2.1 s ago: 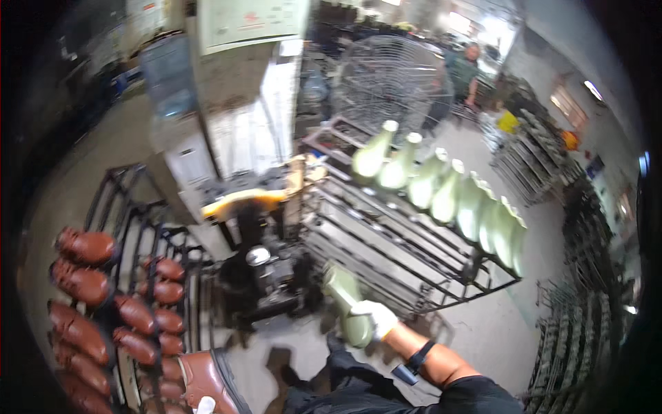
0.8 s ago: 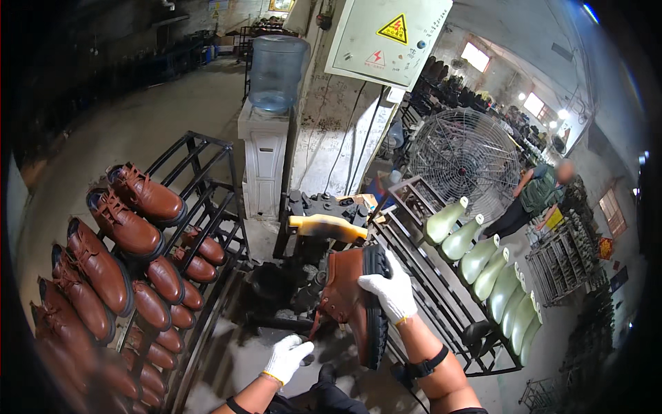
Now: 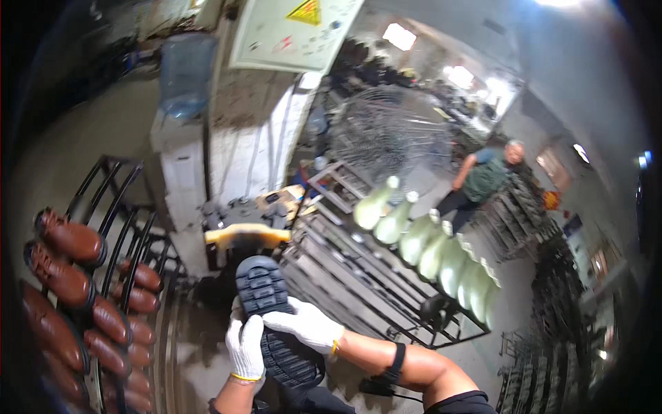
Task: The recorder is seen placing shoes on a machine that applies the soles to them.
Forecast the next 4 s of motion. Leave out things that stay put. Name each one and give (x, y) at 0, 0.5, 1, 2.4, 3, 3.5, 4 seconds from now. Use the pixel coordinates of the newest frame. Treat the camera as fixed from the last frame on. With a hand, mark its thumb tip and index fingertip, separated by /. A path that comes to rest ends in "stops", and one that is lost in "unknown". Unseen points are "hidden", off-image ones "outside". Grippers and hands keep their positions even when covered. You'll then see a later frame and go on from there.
brown leather shoe with black sole: (277, 323) (271, 325) (272, 315) (289, 319) (294, 317) (296, 318) (334, 361)
left hand: (257, 318)/(246, 295) (258, 327)/(249, 304) (263, 339)/(262, 329) (294, 331)/(256, 301) (301, 332)/(261, 309) (313, 328)/(268, 312) (343, 372)/(324, 349)
right hand: (269, 318)/(267, 305) (271, 331)/(267, 315) (279, 334)/(274, 316) (308, 332)/(301, 316) (297, 327)/(295, 306) (265, 283)/(288, 266) (332, 379)/(336, 366)

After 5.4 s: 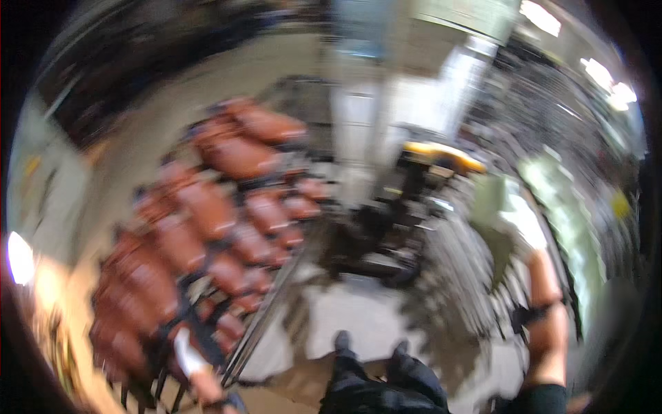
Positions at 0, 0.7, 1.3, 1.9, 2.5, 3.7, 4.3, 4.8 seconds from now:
green plastic shoe last: (492, 223) (528, 281) (534, 273) (534, 273) (534, 273) (534, 273) (534, 273) hidden
brown leather shoe with black sole: (192, 339) (410, 286) (458, 253) (447, 221) (436, 236) (435, 283) (341, 337) (217, 344)
left hand: (225, 322)/(228, 323) (390, 294)/(391, 296) (452, 286)/(449, 276) (394, 238)/(397, 232) (428, 232)/(413, 211) (425, 326)/(403, 281) (351, 365)/(325, 341) (206, 332)/(209, 343)
right hand: (489, 219)/(490, 205) (520, 284)/(522, 282) (473, 245)/(486, 221) (435, 212)/(464, 171) (440, 232)/(435, 217) (423, 321)/(422, 313) (363, 357)/(365, 300) (363, 342)/(360, 331)

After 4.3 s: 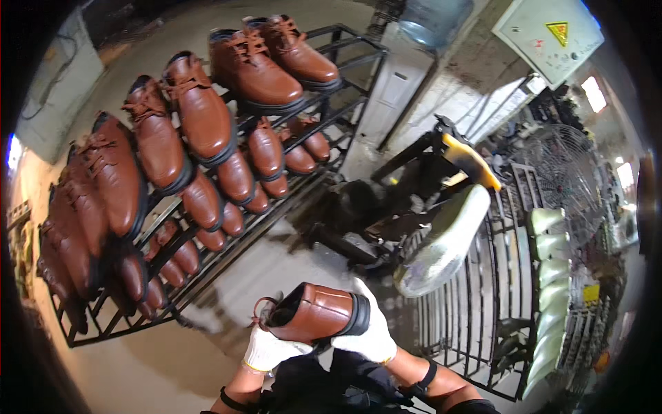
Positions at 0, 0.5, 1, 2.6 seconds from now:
brown leather shoe with black sole: (316, 314) (181, 271) (143, 276) hidden
green plastic shoe last: (445, 244) (445, 244) (445, 244) (482, 321)
left hand: (312, 346)/(296, 310) (175, 253)/(173, 266) (129, 270)/(120, 267) (409, 310)/(404, 295)
right hand: (332, 344)/(356, 285) (330, 325)/(331, 312) (362, 319)/(362, 313) (491, 318)/(486, 312)

